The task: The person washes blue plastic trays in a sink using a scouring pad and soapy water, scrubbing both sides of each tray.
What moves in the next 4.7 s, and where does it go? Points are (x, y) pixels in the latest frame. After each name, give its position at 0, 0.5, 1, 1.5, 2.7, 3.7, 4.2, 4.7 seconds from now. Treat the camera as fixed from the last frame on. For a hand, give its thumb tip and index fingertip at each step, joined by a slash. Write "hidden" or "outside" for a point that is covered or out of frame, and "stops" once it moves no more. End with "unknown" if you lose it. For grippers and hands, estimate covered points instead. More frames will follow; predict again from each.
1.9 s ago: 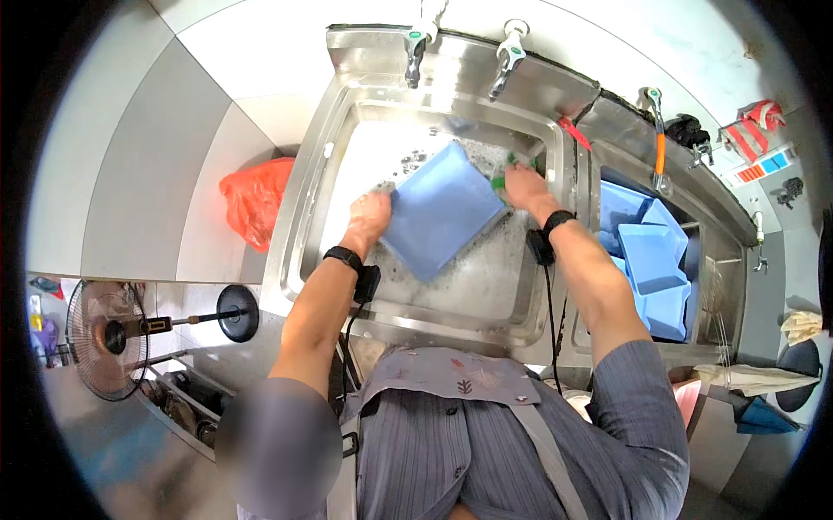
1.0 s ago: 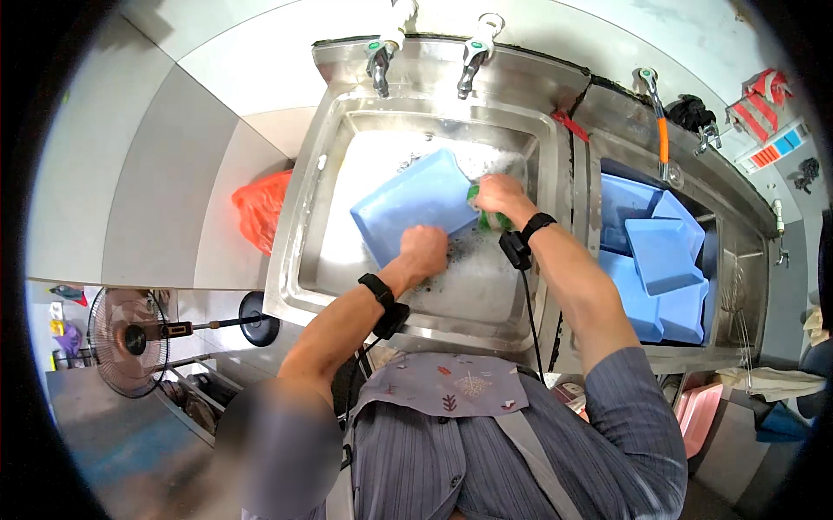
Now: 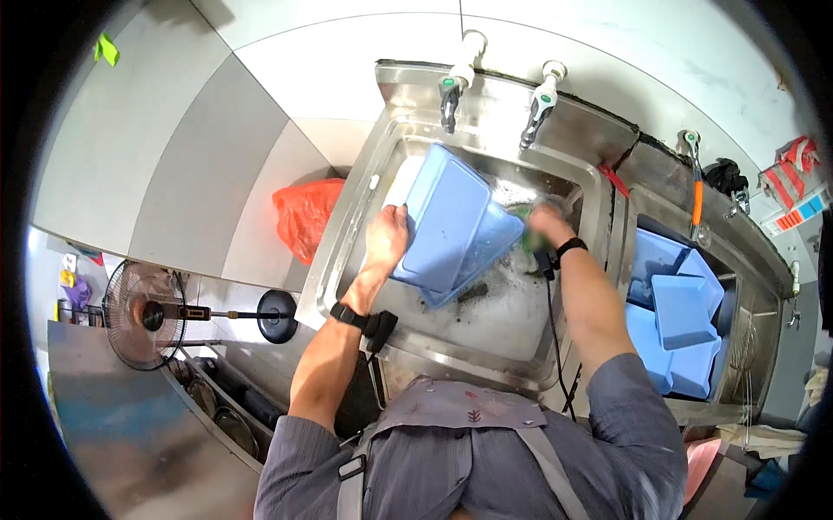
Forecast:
blue plastic tray: (442, 218) (452, 215) (460, 244) (457, 239) (425, 179) (415, 224) (536, 255) (701, 293)
green scouring pad: (526, 226) (443, 237) (450, 205) (487, 197) (467, 215) (479, 248) (485, 265) (485, 265)
left hand: (409, 203)/(405, 214) (416, 204)/(420, 209) (418, 218)/(422, 225) (429, 216)/(432, 231) (395, 186)/(418, 185) (358, 214)/(380, 211) (450, 266)/(444, 281) (450, 246)/(438, 239)
right hand: (530, 216)/(535, 218) (445, 253)/(429, 229) (440, 223)/(435, 197) (491, 171)/(488, 175) (464, 217)/(470, 199) (490, 250)/(475, 214) (593, 289)/(601, 267) (684, 345)/(679, 336)

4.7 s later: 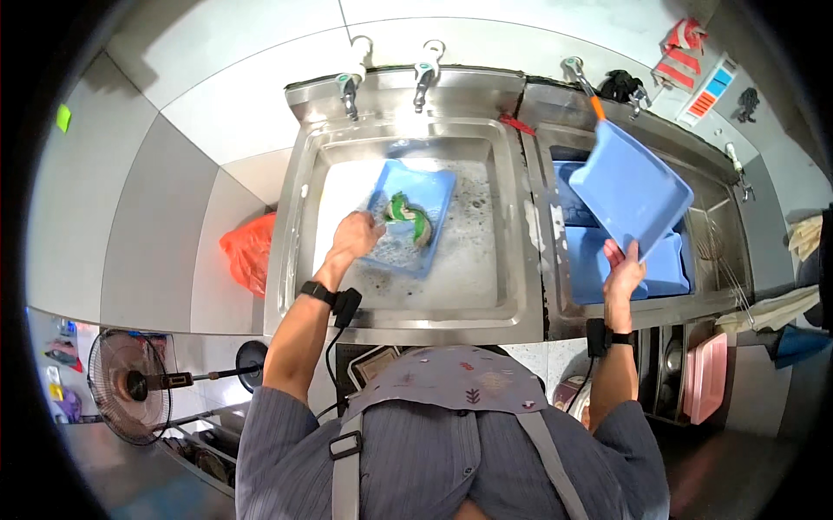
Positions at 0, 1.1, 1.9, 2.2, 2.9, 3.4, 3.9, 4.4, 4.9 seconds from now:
blue plastic tray: (631, 190) (624, 212) stops
blue plastic tray: (407, 218) (394, 215) (394, 208) (394, 213) (399, 217) (407, 224) (397, 222) (399, 210) (406, 210)
green scouring pad: (409, 217) (385, 207) (368, 201) (385, 175) (410, 205) (422, 231) (410, 202) (377, 227) (411, 247)
left hand: (382, 231)/(370, 230) (354, 246)/(354, 248) (357, 242)/(356, 242) (359, 249)/(358, 246) (357, 258)/(355, 257) (361, 249)/(362, 248) (361, 220)/(367, 247) (360, 215)/(366, 245) (373, 247)/(372, 258)
right hand: (635, 239)/(628, 236) (416, 230)/(399, 215) (384, 226)/(371, 217) (398, 186)/(392, 183) (411, 246)/(407, 230) (442, 236)/(436, 231) (399, 218)/(398, 210) (378, 253)/(369, 247) (447, 266)/(440, 263)

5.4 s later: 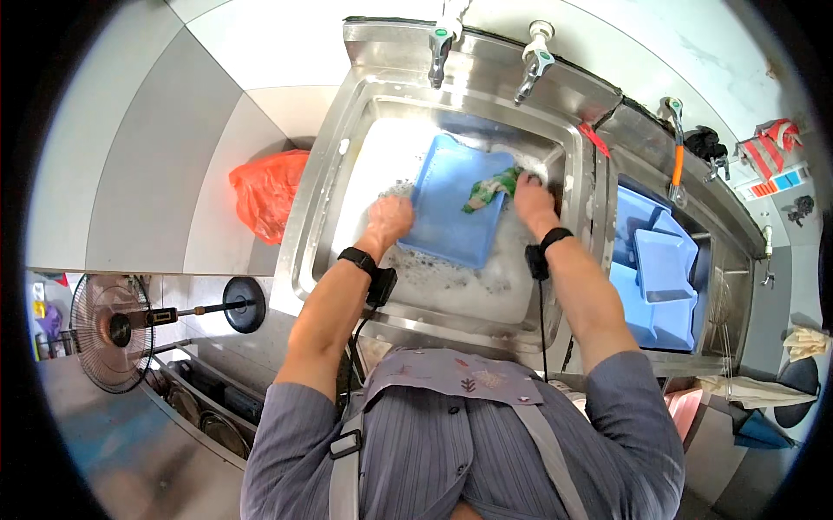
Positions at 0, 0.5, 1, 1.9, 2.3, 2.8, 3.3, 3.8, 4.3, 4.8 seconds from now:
blue plastic tray: (458, 201) (448, 196) (448, 196) (459, 184) (456, 210) (441, 212) (432, 214) (391, 175) (364, 150) (368, 175)
green scouring pad: (493, 188) (492, 249) (500, 237) (460, 182) (473, 131) (465, 132) (469, 143) (465, 158) (421, 190) (457, 160)
left hand: (403, 211)/(400, 216) (466, 253)/(451, 244) (469, 247)/(463, 246) (431, 185)/(426, 189) (430, 203)/(430, 216) (435, 221)/(423, 213) (421, 208)/(413, 188) (374, 163)/(362, 158) (356, 151)/(348, 144) (345, 179)/(345, 166)
right hand: (521, 193)/(523, 182) (503, 241)/(499, 238) (512, 231)/(511, 232) (458, 201)/(460, 180) (472, 132)/(477, 112) (471, 128)/(472, 124) (476, 130)/(476, 137) (467, 173)/(467, 168) (423, 225)/(425, 201) (458, 171)/(470, 157)

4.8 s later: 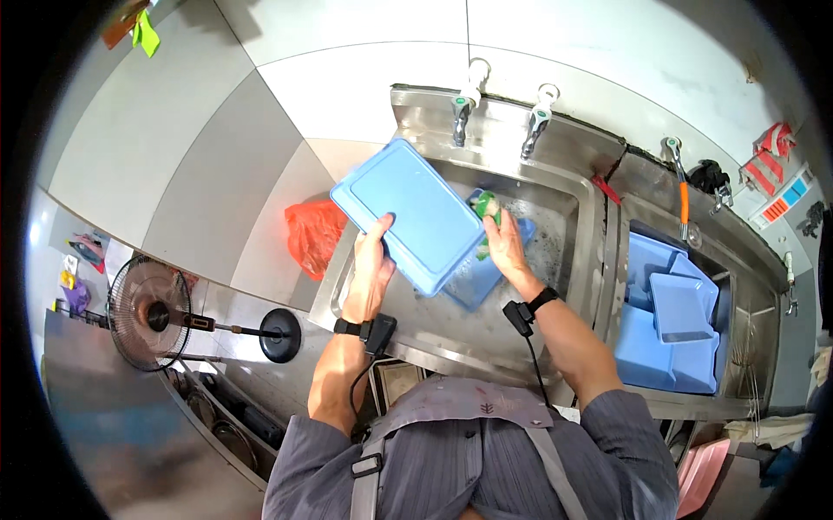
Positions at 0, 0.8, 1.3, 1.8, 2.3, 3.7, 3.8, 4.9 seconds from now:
blue plastic tray: (409, 216) (470, 252) (699, 275) (691, 310) stops
blue plastic tray: (482, 273) (482, 273) (482, 273) (479, 248) (477, 250) (472, 251) (472, 249) (479, 268)
green scouring pad: (485, 211) (490, 226) (492, 236) (492, 236) (478, 228) (497, 254) (498, 252) (482, 226)
left hand: (389, 217)/(391, 208) (425, 233)/(437, 230) (459, 258)/(459, 260) (432, 250)/(423, 247) (422, 250)/(425, 249) (427, 259)/(428, 253) (429, 260)/(429, 252) (451, 265)/(446, 262)
right hand: (486, 221)/(497, 209) (533, 265)/(528, 243) (695, 344)/(704, 330) (611, 288)/(610, 280) (483, 252)/(485, 218) (495, 259)/(497, 242) (500, 252)/(502, 237) (478, 217)/(478, 203)

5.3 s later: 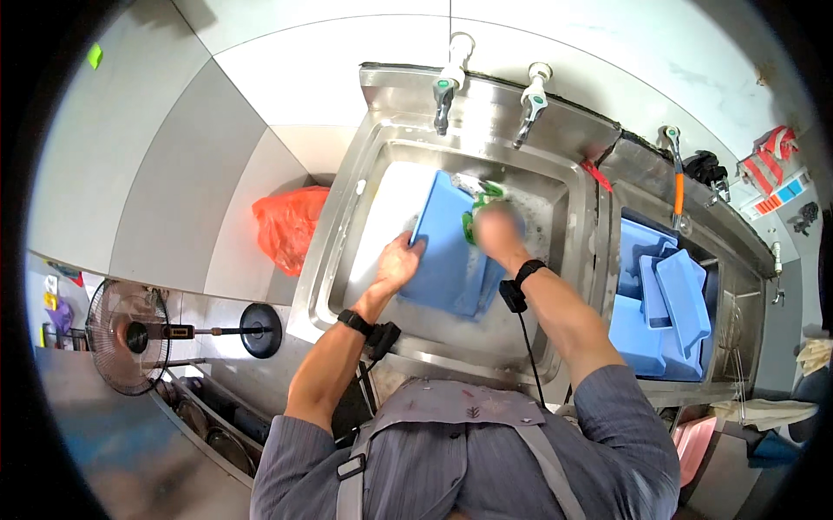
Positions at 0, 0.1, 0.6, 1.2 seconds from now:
blue plastic tray: (449, 247) (447, 245) (447, 232) (431, 217)
green scouring pad: (480, 212) (478, 205) (427, 261) (486, 238)
left hand: (421, 243)/(416, 243) (427, 239)/(422, 240) (422, 225)/(421, 223) (397, 226)/(397, 210)
right hand: (485, 224)/(486, 216) (465, 219)/(467, 209) (433, 288)/(426, 272) (491, 239)/(500, 223)

